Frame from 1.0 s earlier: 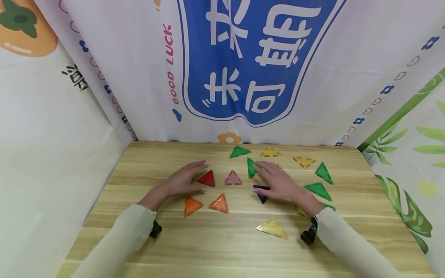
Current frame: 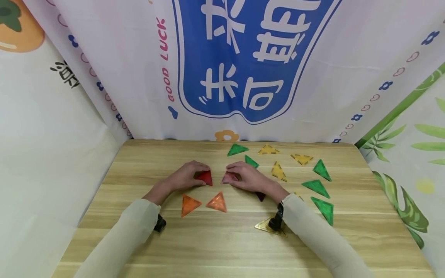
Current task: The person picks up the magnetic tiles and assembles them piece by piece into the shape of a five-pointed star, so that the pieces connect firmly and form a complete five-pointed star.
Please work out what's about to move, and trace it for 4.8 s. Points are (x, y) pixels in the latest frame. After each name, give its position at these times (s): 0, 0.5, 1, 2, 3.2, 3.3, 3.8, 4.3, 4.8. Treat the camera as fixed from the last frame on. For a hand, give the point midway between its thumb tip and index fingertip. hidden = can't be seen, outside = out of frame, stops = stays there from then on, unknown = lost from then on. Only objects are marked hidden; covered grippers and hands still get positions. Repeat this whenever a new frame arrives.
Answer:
red triangle tile: (206, 178) (206, 177) (206, 177) (202, 176) (201, 175) (201, 175) (199, 178) (194, 187) (196, 190)
pink triangle tile: (229, 178) (217, 179) (215, 177) (213, 174) (212, 174) (211, 174) (209, 174) (202, 177) (200, 180)
orange triangle tile: (218, 202) (218, 202) (218, 202) (224, 188) (220, 181) (221, 181) (218, 176) (214, 173) (211, 171)
orange triangle tile: (189, 205) (189, 205) (189, 205) (189, 205) (189, 205) (188, 205) (206, 204) (215, 204) (219, 203)
right hand: (222, 177) (212, 178) (213, 185) (219, 187) (197, 211) (194, 214) (208, 214) (214, 209) (214, 201)

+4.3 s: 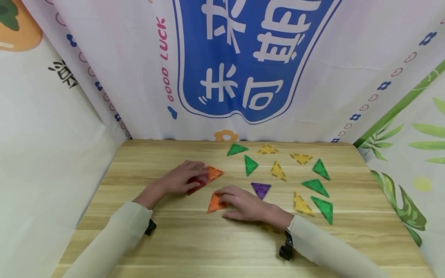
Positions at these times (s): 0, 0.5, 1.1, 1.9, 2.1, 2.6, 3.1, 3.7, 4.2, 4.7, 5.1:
red triangle tile: (194, 188) (197, 190) (201, 194) (204, 195) (204, 196) (206, 194) (206, 192) (206, 193) (205, 191) (203, 190) (188, 189)
pink triangle tile: (202, 177) (200, 180) (199, 182) (202, 185) (202, 184) (202, 183) (201, 182) (201, 182) (200, 181) (197, 181) (183, 178)
orange triangle tile: (213, 173) (211, 171) (209, 171) (210, 173) (211, 173) (211, 170) (208, 168) (207, 169) (207, 169) (204, 169) (191, 167)
orange triangle tile: (216, 204) (220, 203) (225, 182) (220, 176) (220, 176) (219, 173) (217, 171) (216, 171) (216, 171) (212, 170) (199, 168)
purple triangle tile: (261, 189) (261, 189) (261, 189) (261, 189) (261, 189) (262, 189) (259, 191) (229, 191) (217, 190) (211, 189) (197, 188)
left hand: (198, 178) (198, 179) (198, 182) (202, 184) (202, 183) (200, 182) (199, 182) (197, 182) (197, 182) (193, 180) (179, 179)
right hand: (214, 209) (214, 201) (219, 181) (222, 177) (232, 180) (249, 191) (248, 194) (218, 194) (206, 191) (208, 181) (195, 180)

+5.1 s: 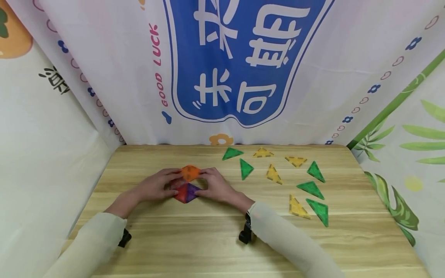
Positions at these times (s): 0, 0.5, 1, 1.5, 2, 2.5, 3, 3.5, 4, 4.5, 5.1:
red triangle tile: (181, 195) (167, 192) (162, 191) stops
pink triangle tile: (178, 183) (164, 181) stops
orange triangle tile: (186, 171) (172, 171) stops
orange triangle tile: (194, 172) (181, 171) stops
purple triangle tile: (192, 193) (178, 191) stops
green triangle tile: (232, 153) (232, 153) (232, 153) (232, 153) (232, 153) (231, 156) (226, 164) (218, 168) stops
green triangle tile: (245, 168) (245, 168) (245, 168) (244, 172) (245, 169) (245, 169) (245, 170) (238, 169) (230, 169) (225, 169) (224, 167)
left hand: (174, 183) (161, 182) (177, 171) (202, 163) (220, 159) (222, 164) (219, 169) (215, 173) (212, 174) (212, 174) (232, 193)
right hand: (190, 184) (177, 184) (199, 178) (228, 174) (236, 173) (237, 174) (237, 175) (231, 175) (221, 174) (219, 174) (248, 173)

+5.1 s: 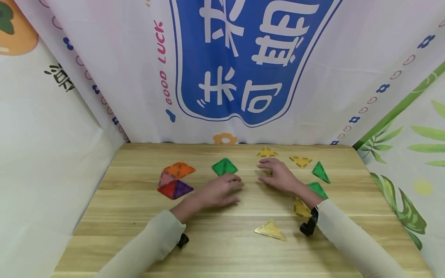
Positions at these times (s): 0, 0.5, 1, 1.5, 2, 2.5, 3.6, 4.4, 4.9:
yellow triangle tile: (270, 230) (270, 230) (273, 229) (262, 209) (251, 192) (244, 182) (244, 178) (246, 177) (253, 179)
yellow triangle tile: (277, 173) (277, 173) (278, 175) (278, 178) (278, 177) (274, 179) (266, 180) (254, 177) (257, 175)
left hand: (236, 192) (261, 223) (265, 228) (255, 211) (245, 192) (239, 182) (237, 176) (240, 175) (249, 180)
right hand: (252, 172) (265, 173) (268, 173) (271, 176) (270, 176) (268, 174) (259, 173) (250, 172) (270, 177)

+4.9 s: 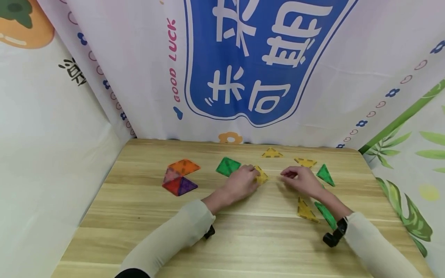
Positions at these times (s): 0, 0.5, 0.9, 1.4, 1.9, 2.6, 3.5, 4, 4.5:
yellow triangle tile: (305, 210) (305, 210) (306, 213) (307, 213) (300, 215) (280, 227) (277, 237) stops
green triangle tile: (327, 215) (327, 215) (328, 214) (328, 214) (326, 213) (304, 222) (290, 231) stops
left hand: (254, 179) (284, 202) (299, 213) (298, 210) (293, 211) (274, 221) (269, 231) (271, 227) (290, 208)
right hand: (275, 177) (305, 194) (324, 210) (322, 218) (321, 216) (299, 223) (285, 232) (293, 220) (316, 185)

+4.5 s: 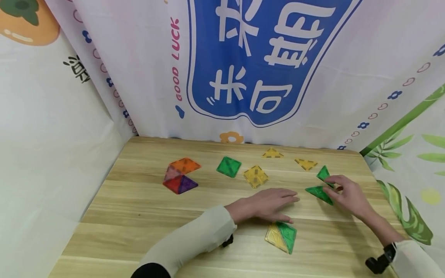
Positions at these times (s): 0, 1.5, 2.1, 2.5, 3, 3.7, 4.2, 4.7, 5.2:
green triangle tile: (319, 193) (311, 194) (299, 197) (297, 199) (295, 198) (286, 198) (288, 201) (292, 205) (291, 205)
green triangle tile: (324, 175) (330, 183) (332, 189) (331, 191) (329, 195) (317, 202) (308, 205) (302, 206) (302, 207)
left hand: (290, 209) (300, 207) (289, 205) (289, 198) (289, 197) (281, 195) (283, 199) (287, 203) (272, 175)
right hand: (316, 186) (323, 182) (321, 188) (319, 191) (321, 192) (314, 198) (305, 203) (299, 205) (303, 189)

